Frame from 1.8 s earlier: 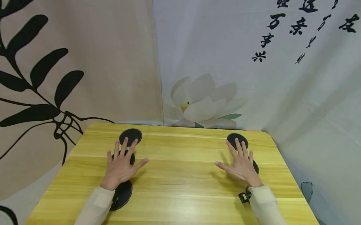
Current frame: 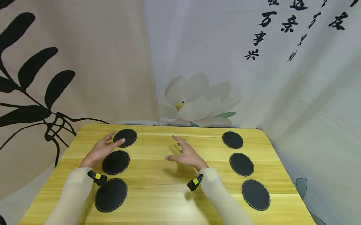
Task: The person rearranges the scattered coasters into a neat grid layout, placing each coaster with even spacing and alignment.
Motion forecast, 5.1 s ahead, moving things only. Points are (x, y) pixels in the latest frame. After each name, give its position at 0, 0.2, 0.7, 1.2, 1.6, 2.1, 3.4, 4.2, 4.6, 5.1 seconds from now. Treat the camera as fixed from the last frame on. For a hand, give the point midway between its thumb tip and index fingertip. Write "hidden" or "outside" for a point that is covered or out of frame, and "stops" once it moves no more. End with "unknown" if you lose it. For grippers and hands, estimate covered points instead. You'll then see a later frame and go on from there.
round black coaster: (125, 137) (125, 137) (125, 137) (125, 137) (125, 137) (125, 137) (125, 139) (128, 136) (130, 135) (135, 134)
right hand: (166, 146) (161, 145) (148, 141) (141, 139) (138, 138) (134, 138) (132, 139) (136, 136) (138, 135) (143, 134)

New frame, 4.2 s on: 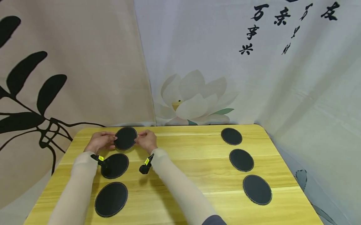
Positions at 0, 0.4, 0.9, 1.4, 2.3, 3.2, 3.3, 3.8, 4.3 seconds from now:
round black coaster: (125, 138) (128, 137) (132, 136) (135, 137) (145, 142) (158, 150) (159, 151) (165, 154) (165, 156)
left hand: (114, 136) (116, 135) (119, 134) (122, 135) (131, 140) (144, 147) (146, 148) (151, 151) (152, 153)
right hand: (133, 138) (136, 137) (140, 135) (144, 137) (154, 141) (165, 148) (167, 148) (172, 152) (173, 155)

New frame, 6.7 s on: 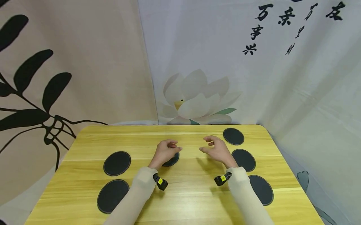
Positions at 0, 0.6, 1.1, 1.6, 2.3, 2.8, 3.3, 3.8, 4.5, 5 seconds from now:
round black coaster: (244, 160) (244, 160) (244, 160) (244, 160) (244, 160) (243, 160) (243, 161) (241, 160) (236, 157) (227, 154)
left hand: (176, 145) (198, 146) (217, 148) (226, 150) (230, 155) (231, 156) (230, 157) (227, 156) (221, 153) (213, 149)
right hand: (198, 144) (222, 141) (240, 143) (251, 150) (250, 158) (248, 159) (249, 160) (247, 157) (241, 154) (233, 150)

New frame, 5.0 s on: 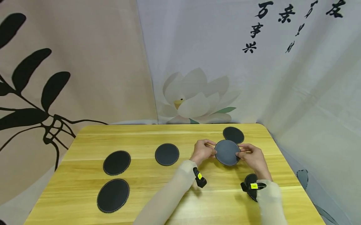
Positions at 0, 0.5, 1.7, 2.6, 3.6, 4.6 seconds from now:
round black coaster: (227, 153) (217, 150) (196, 150) (191, 152) stops
left hand: (213, 148) (203, 146) (183, 147) (178, 149) (183, 145) (214, 156)
right hand: (233, 149) (223, 147) (202, 147) (196, 149) (197, 148) (232, 151)

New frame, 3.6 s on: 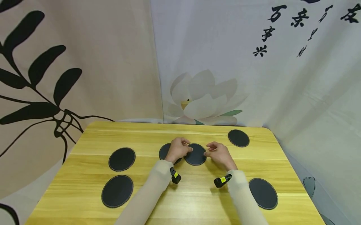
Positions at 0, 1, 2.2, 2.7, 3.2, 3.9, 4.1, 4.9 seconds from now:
round black coaster: (263, 194) (263, 194) (263, 194) (263, 194) (260, 191) (254, 184) (251, 181) (237, 167)
left hand: (189, 146) (219, 158) (248, 185) (248, 189) (244, 186) (238, 178) (235, 175) (221, 162)
right hand: (202, 150) (238, 154) (267, 189) (269, 194) (265, 189) (261, 179) (258, 176) (245, 164)

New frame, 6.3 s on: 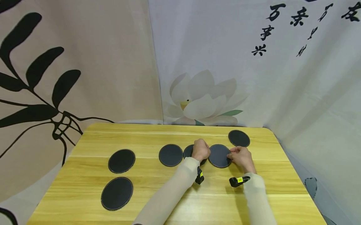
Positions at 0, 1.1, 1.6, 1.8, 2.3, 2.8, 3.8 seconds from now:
left hand: (205, 153) (206, 150) (212, 140) (215, 139) (223, 138) (228, 140) (224, 139)
right hand: (225, 154) (224, 154) (230, 146) (233, 142) (240, 135) (244, 137) (242, 141)

